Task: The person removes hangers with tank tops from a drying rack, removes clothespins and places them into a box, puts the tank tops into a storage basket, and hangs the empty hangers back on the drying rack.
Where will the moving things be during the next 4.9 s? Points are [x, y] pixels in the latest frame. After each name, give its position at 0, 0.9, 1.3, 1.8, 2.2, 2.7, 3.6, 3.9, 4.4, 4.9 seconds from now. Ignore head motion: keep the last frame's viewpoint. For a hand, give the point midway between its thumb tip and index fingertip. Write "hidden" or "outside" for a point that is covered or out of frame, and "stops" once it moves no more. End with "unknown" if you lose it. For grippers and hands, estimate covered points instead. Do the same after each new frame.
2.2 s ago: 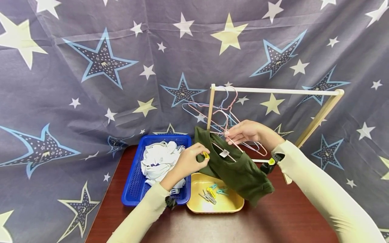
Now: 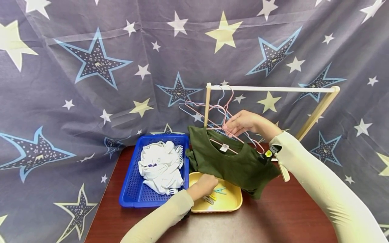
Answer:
dark green tank top: [233, 164] [232, 162] [232, 161] [231, 157] [229, 155] [228, 158] stops
pink wire hanger: [225, 137] [225, 135] [227, 132] [230, 129] [230, 125] [231, 129] [230, 133] stops
left hand: [207, 186] [203, 188] [202, 189] [203, 183] [205, 165] [198, 141] [195, 134] stops
right hand: [219, 128] [218, 127] [221, 125] [225, 120] [225, 115] [226, 120] [225, 126] [223, 128] [222, 125] [222, 122]

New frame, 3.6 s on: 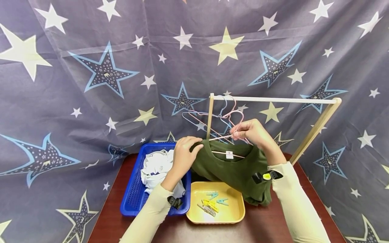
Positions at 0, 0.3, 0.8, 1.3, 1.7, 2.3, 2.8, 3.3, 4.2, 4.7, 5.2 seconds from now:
dark green tank top: [230, 168] [229, 169] [229, 169] [230, 168] [228, 167] [227, 168] [224, 167] [222, 165] stops
left hand: [198, 142] [200, 142] [199, 142] [199, 141] [197, 140] [194, 141] [186, 141] [180, 139] [175, 139] [174, 140] [173, 143]

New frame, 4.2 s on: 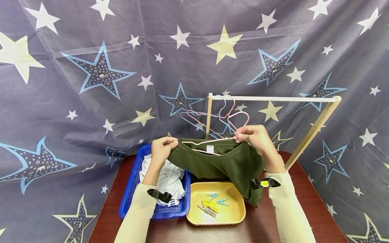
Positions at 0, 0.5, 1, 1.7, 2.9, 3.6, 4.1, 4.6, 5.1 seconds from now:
dark green tank top: [221, 163] [221, 163] [220, 164] [220, 166] [218, 165] [222, 166] [219, 172] [219, 171] [211, 164]
pink wire hanger: [236, 140] [236, 140] [236, 139] [233, 139] [225, 139] [219, 138] [216, 134] [218, 129] [226, 129]
left hand: [173, 141] [172, 141] [171, 144] [175, 149] [186, 147] [197, 151] [193, 146] [191, 144] [187, 136]
right hand: [231, 136] [231, 135] [231, 135] [228, 135] [219, 133] [216, 131] [217, 125] [220, 121] [228, 119]

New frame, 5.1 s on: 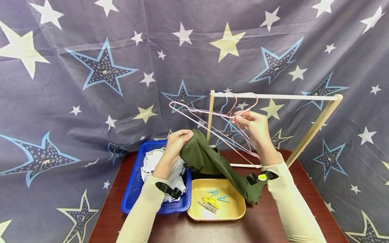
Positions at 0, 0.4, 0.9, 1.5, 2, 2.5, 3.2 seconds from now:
dark green tank top: [213, 161] [210, 157] [209, 153] [208, 148] [206, 140] [204, 124] [188, 100]
pink wire hanger: [227, 126] [237, 129] [247, 133] [247, 135] [248, 135] [249, 135] [246, 137]
left hand: [189, 133] [189, 124] [189, 114] [184, 98] [185, 82] [179, 63] [149, 23]
right hand: [230, 117] [238, 118] [245, 123] [245, 124] [247, 124] [250, 123] [245, 126]

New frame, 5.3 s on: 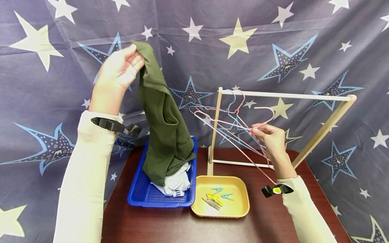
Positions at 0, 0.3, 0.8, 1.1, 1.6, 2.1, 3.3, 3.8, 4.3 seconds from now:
dark green tank top: hidden [169, 130] [171, 139] [171, 148] [173, 159] [174, 166] [180, 169] [177, 171] [174, 176]

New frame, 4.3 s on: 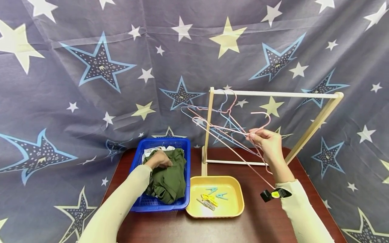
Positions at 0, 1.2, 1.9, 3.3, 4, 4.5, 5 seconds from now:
dark green tank top: [168, 178] [168, 181] [169, 180] [157, 172] stops
pink wire hanger: [244, 142] [258, 137] [290, 126] [292, 121] [263, 117] [251, 120] [246, 122]
left hand: [166, 164] [168, 171] [168, 170] [184, 166] stops
right hand: [244, 133] [258, 126] [291, 114] [289, 110] [259, 105] [248, 108] [242, 110]

